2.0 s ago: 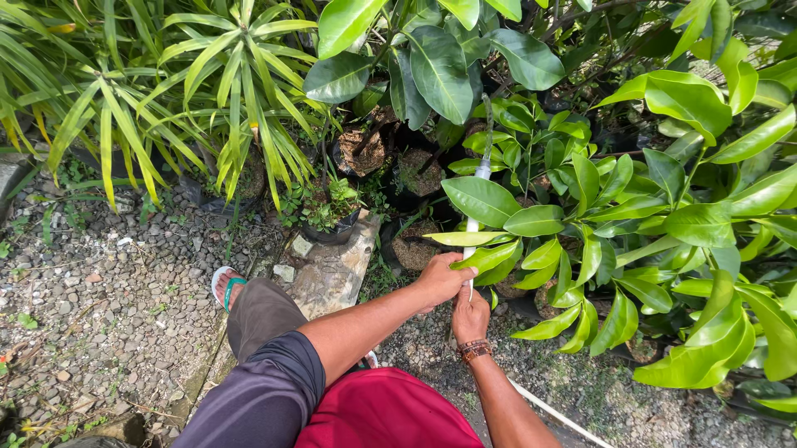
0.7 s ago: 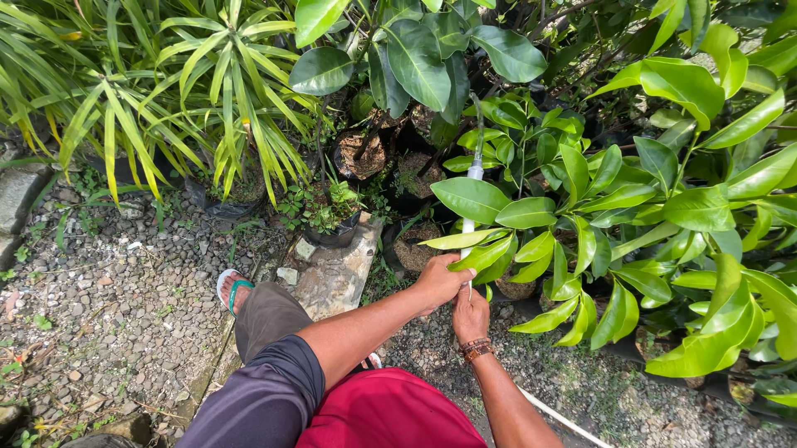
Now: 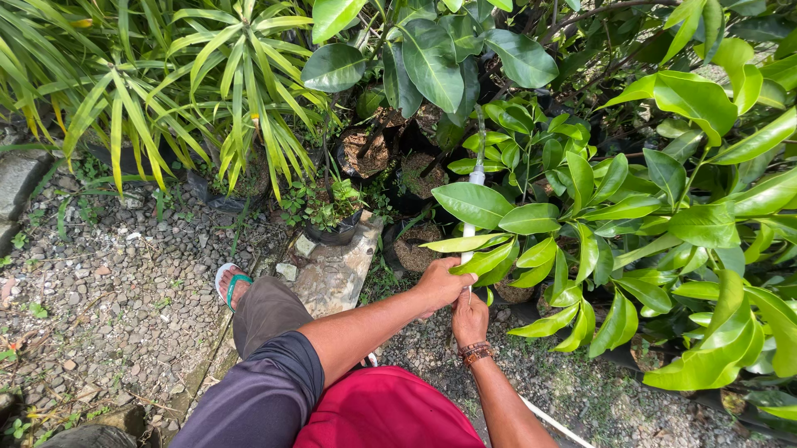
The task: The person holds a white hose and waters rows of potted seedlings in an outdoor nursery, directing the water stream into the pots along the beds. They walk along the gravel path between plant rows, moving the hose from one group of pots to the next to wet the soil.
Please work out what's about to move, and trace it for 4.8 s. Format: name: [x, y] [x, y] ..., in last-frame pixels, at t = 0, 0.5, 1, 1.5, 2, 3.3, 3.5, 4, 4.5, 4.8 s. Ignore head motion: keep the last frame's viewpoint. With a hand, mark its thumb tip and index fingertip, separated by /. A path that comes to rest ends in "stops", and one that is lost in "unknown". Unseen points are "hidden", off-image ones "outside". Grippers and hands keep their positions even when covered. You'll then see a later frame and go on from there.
right hand: [466, 286]/[455, 306] [464, 287]/[454, 307] [467, 284]/[456, 298] [465, 288]/[456, 300] [467, 286]/[456, 296] [469, 283]/[463, 292] [469, 282]/[462, 291] [463, 291]/[455, 303] stops

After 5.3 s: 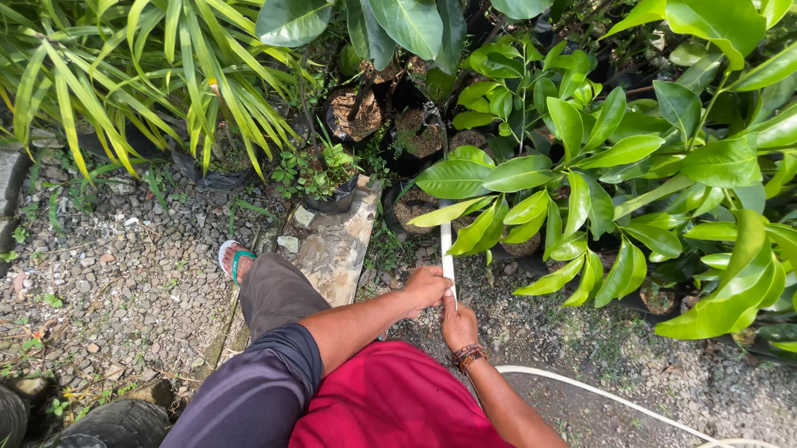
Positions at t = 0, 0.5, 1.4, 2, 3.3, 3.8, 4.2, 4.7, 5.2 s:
white hose with pipe nozzle: [446, 239] [441, 311] [471, 324] [484, 323] [544, 346] [559, 343] [560, 346] [533, 352] [533, 343]
left hand: [453, 281]/[455, 281] [449, 314]/[449, 322] [472, 331]/[467, 338] [443, 328]/[436, 327] [554, 374]/[548, 372] [558, 383]/[551, 378] [555, 384]/[548, 381] [546, 384]/[542, 379] [534, 379]/[529, 373]
right hand: [449, 291]/[444, 319] [447, 357]/[441, 388] [475, 364]/[473, 374] [494, 355]/[494, 366] [566, 381]/[555, 384] [576, 372]/[572, 385] [574, 376]/[571, 390] [554, 386]/[547, 393] [549, 377]/[545, 383]

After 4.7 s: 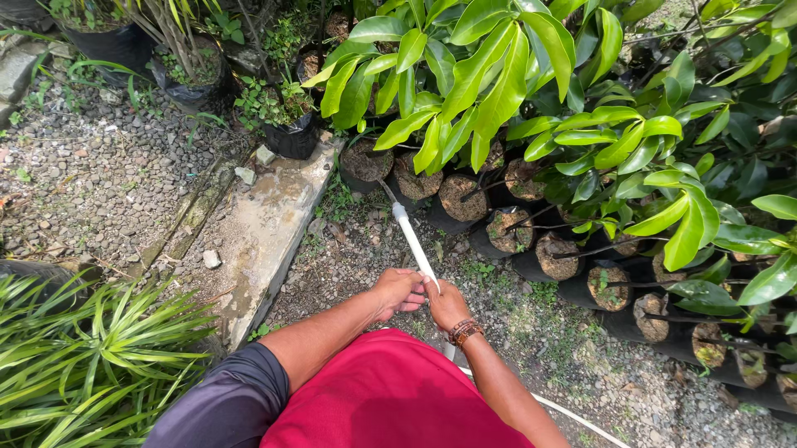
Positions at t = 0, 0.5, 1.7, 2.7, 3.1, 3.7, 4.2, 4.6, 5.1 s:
white hose with pipe nozzle: [416, 246] [417, 237] [427, 241] [465, 256] [476, 263] [459, 265] [465, 267] [463, 269] [456, 270]
left hand: [423, 276]/[425, 279] [413, 272]/[415, 274] [417, 277]/[417, 280] [446, 290]/[443, 293] [479, 287]/[478, 296] [467, 272]/[464, 287] [471, 276]/[472, 286] [470, 290]/[471, 291] [463, 291]/[463, 294]
right hand: [429, 278]/[427, 293] [425, 268]/[427, 283] [433, 271]/[434, 288] [467, 286]/[462, 306] [477, 295]/[468, 308] [453, 308]/[449, 321] [464, 315]/[456, 329] [467, 312]/[461, 324] [459, 314]/[454, 327]

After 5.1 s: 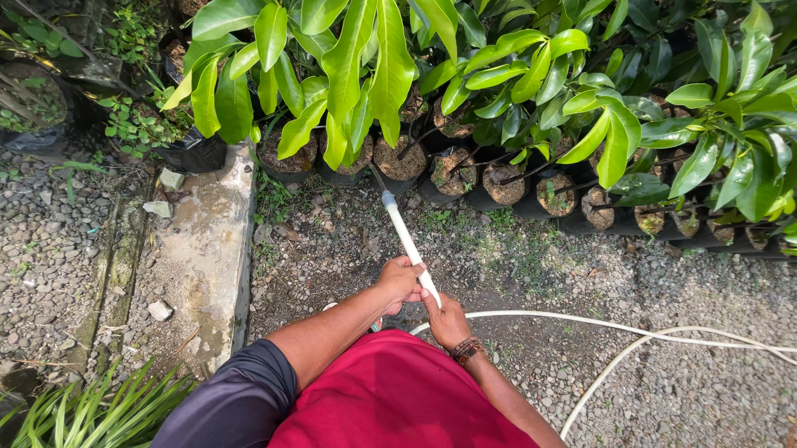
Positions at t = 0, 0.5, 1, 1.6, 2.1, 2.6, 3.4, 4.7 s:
white hose with pipe nozzle: [410, 246] [404, 250] [405, 252] [398, 251] [414, 246] [416, 233] [443, 241] [441, 244]
left hand: [423, 265]/[425, 266] [417, 267]/[419, 268] [417, 268]/[419, 269] [413, 269]/[413, 269] [419, 273]/[421, 272] [414, 271]/[417, 269] [414, 276]/[415, 273] [418, 281]/[420, 279]
right hand: [426, 291]/[425, 302] [421, 292]/[419, 302] [420, 294]/[419, 305] [416, 293]/[414, 304] [426, 288]/[425, 299] [426, 277]/[421, 285] [447, 282]/[443, 306] [446, 288]/[443, 308]

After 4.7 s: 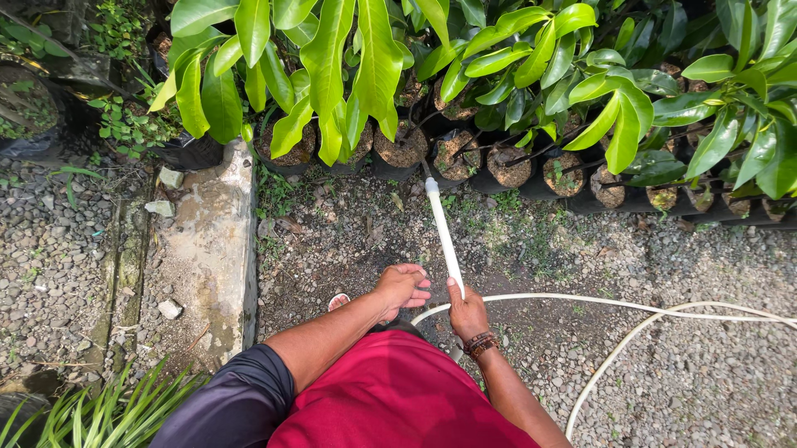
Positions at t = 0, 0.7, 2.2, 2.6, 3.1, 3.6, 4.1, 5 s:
white hose with pipe nozzle: [445, 235] [459, 266] [460, 236] [463, 222] [453, 222] [446, 240] [462, 247] [471, 241]
left hand: [423, 274]/[425, 271] [462, 213]/[438, 194] [429, 232]/[408, 216] [410, 239]/[391, 221] [402, 245]/[383, 226] [396, 253]/[378, 234] [398, 254]/[382, 234] [398, 258]/[384, 240]
right hand: [451, 280]/[449, 300] [468, 313]/[463, 318] [473, 278]/[467, 293] [473, 264]/[469, 284] [464, 266]/[462, 287] [458, 281]/[454, 300] [469, 288]/[466, 310] [474, 282]/[470, 307]

